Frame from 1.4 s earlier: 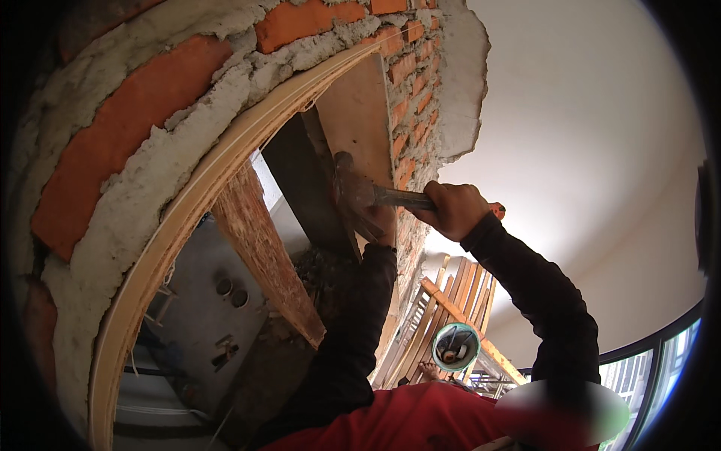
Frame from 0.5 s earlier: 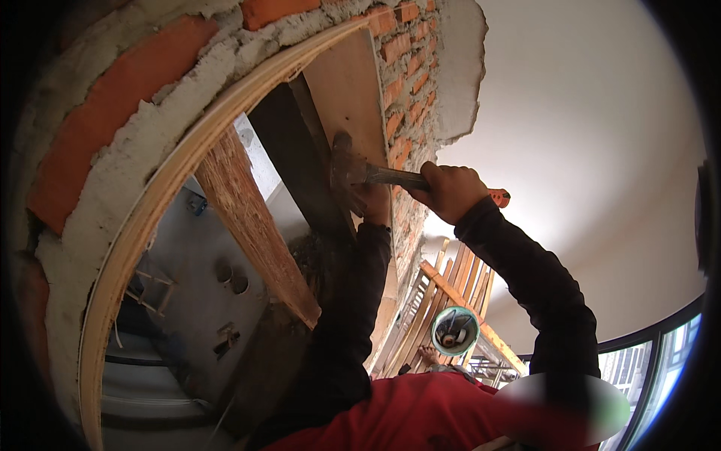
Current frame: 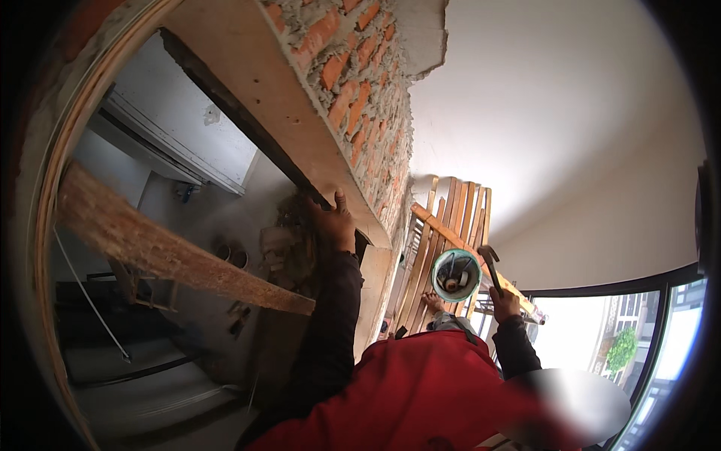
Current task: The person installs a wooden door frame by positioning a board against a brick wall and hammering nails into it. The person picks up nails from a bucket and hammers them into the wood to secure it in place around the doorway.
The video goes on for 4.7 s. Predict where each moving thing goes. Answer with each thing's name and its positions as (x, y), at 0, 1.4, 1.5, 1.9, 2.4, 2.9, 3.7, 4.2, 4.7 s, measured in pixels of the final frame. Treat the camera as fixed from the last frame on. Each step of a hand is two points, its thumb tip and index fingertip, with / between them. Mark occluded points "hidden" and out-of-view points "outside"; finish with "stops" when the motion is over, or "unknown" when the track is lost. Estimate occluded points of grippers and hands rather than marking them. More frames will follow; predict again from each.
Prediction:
claw hammer with orange-tipped handle: (495, 277) (480, 318) (476, 316) (480, 345) (480, 342) (475, 335) (459, 302) (460, 289) (459, 282)
left hand: (337, 188)/(311, 189) (322, 224)/(318, 220) (325, 222)/(322, 218) (321, 227)/(321, 224) (324, 225)/(328, 221) (328, 229)/(338, 229) (447, 334)/(427, 339) (468, 342)/(443, 338) (471, 339)/(447, 336)
right hand: (490, 290)/(496, 298) (476, 337)/(476, 338) (471, 332)/(472, 333) (477, 366)/(474, 363) (475, 362)/(476, 362) (472, 349)/(474, 352) (461, 316)/(463, 314) (473, 299)/(467, 291) (456, 295)/(452, 289)

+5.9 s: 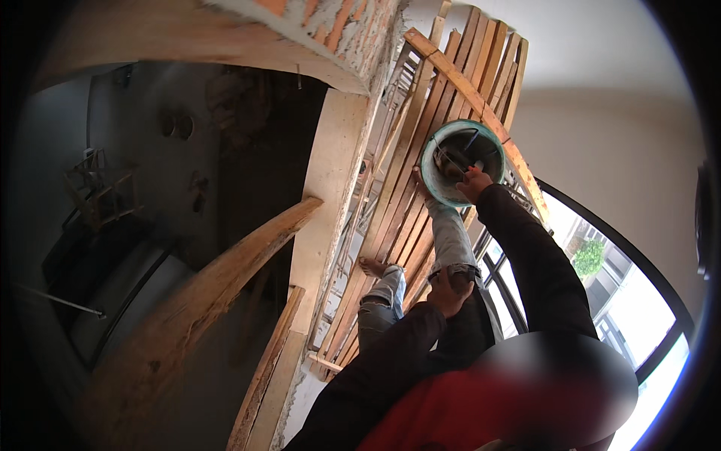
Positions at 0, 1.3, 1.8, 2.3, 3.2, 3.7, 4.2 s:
claw hammer with orange-tipped handle: (460, 171) (304, 289) (295, 286) stops
green plastic bucket: (462, 162) (304, 282) (296, 280) (293, 280) stops
left hand: (465, 283)/(437, 265) (404, 355)/(392, 348) (416, 349)/(412, 344) (417, 340)/(420, 334) (412, 317)/(422, 313) (414, 315)/(425, 308) (442, 357)/(454, 341)
right hand: (455, 187)/(460, 185) (307, 302)/(310, 295) (301, 296)/(300, 289) (295, 291)/(298, 281) (275, 276)/(281, 279) (283, 281)/(285, 278) (287, 271)/(284, 259)

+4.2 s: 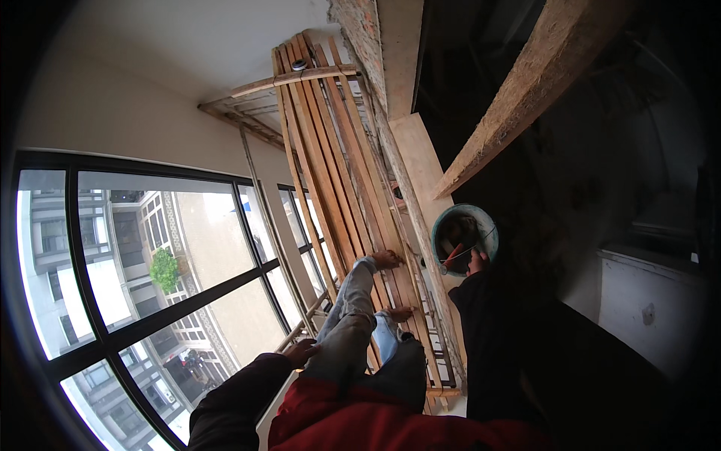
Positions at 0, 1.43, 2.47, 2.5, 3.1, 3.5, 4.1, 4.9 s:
left hand: (322, 347)/(316, 341) (274, 407)/(284, 406) (286, 366)/(288, 381) (287, 363)/(292, 379) (347, 373)/(347, 355) (362, 408)/(373, 394) (365, 431)/(372, 413) (313, 320)/(313, 316)
right hand: (474, 251)/(479, 252) (436, 427)/(432, 424) (423, 446)/(416, 444) (425, 443)/(419, 442) (435, 423)/(442, 414) (429, 432)/(428, 423) (429, 430)/(425, 419) (471, 210)/(469, 181)

